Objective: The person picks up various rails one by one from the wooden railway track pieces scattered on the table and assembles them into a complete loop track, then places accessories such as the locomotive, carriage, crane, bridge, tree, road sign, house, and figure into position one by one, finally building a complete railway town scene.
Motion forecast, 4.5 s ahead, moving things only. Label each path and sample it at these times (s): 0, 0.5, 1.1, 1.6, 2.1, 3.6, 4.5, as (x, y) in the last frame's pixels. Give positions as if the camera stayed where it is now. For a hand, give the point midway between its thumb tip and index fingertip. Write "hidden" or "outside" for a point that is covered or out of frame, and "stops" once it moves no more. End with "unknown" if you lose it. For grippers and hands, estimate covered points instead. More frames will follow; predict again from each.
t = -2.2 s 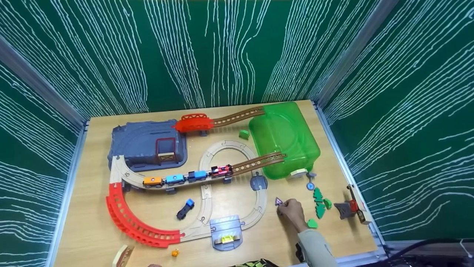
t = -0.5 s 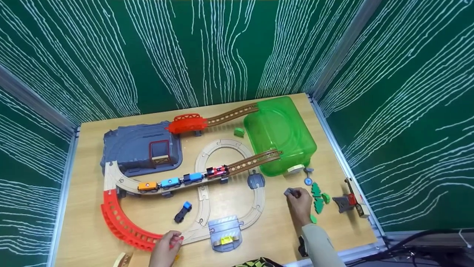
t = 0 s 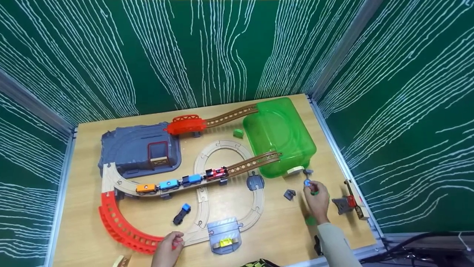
round blue road sign with gray base: (307, 179) (308, 178) (313, 177) (318, 177) (298, 176) (241, 196) (242, 197)
left hand: (193, 237) (194, 239) (194, 239) (197, 239) (199, 239) (205, 237) (208, 238)
right hand: (317, 182) (318, 177) (322, 176) (328, 174) (310, 173) (250, 191) (307, 180)

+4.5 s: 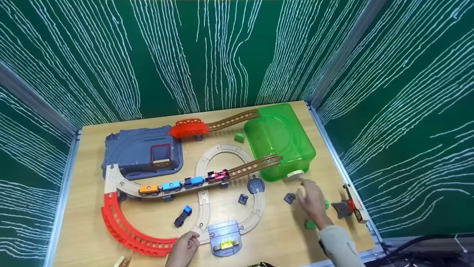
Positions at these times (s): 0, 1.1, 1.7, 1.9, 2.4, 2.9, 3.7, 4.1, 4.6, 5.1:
small green toy bush: (327, 205) hidden (326, 199) (325, 194) (306, 186) (282, 188) (271, 197) stops
right hand: (307, 183) (334, 196) (335, 196) (334, 191) (315, 184) (291, 186) (281, 196) (283, 192) (312, 189) (320, 213)

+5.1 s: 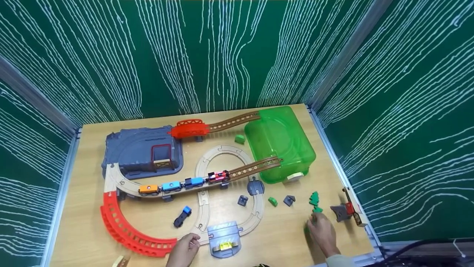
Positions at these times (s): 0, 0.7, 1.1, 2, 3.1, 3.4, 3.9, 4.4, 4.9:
small green toy bush: (307, 228) (307, 225) (299, 214) (261, 200) (220, 203) stops
right hand: (319, 215) (315, 222) (305, 210) (263, 199) (231, 202) (232, 199) (264, 186) (320, 186) (327, 195)

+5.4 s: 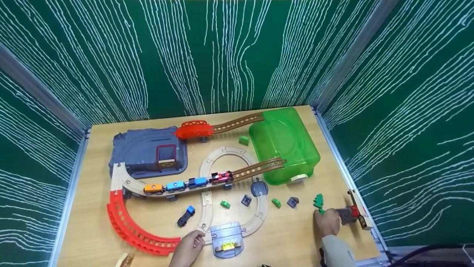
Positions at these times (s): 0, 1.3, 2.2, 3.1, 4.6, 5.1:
green toy pine tree: (322, 212) (262, 184) (191, 186) (158, 210) (160, 214) (160, 213)
left hand: (214, 237) (229, 197) (208, 181) (172, 207) (173, 213) (173, 213)
right hand: (331, 213) (271, 177) (223, 183) (285, 179) (329, 196) (328, 199)

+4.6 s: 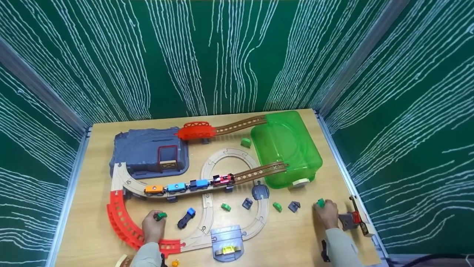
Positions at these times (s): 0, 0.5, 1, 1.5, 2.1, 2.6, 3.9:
green toy pine tree: (321, 203) (320, 202) (326, 197) (326, 171) (313, 131) (306, 112) (295, 113)
right hand: (330, 201) (329, 204) (335, 194) (332, 168) (324, 129) (317, 110) (306, 112)

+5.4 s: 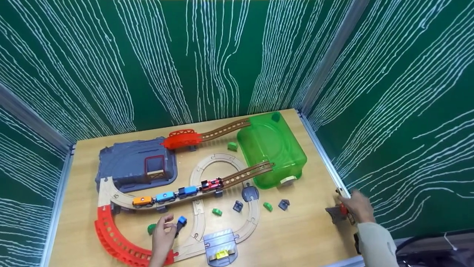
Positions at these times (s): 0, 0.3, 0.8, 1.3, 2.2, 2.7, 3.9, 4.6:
red and gray toy crane with wooden arm: (343, 211) (341, 207) (332, 199) (312, 172) (232, 183) (212, 202) (177, 171) (135, 151)

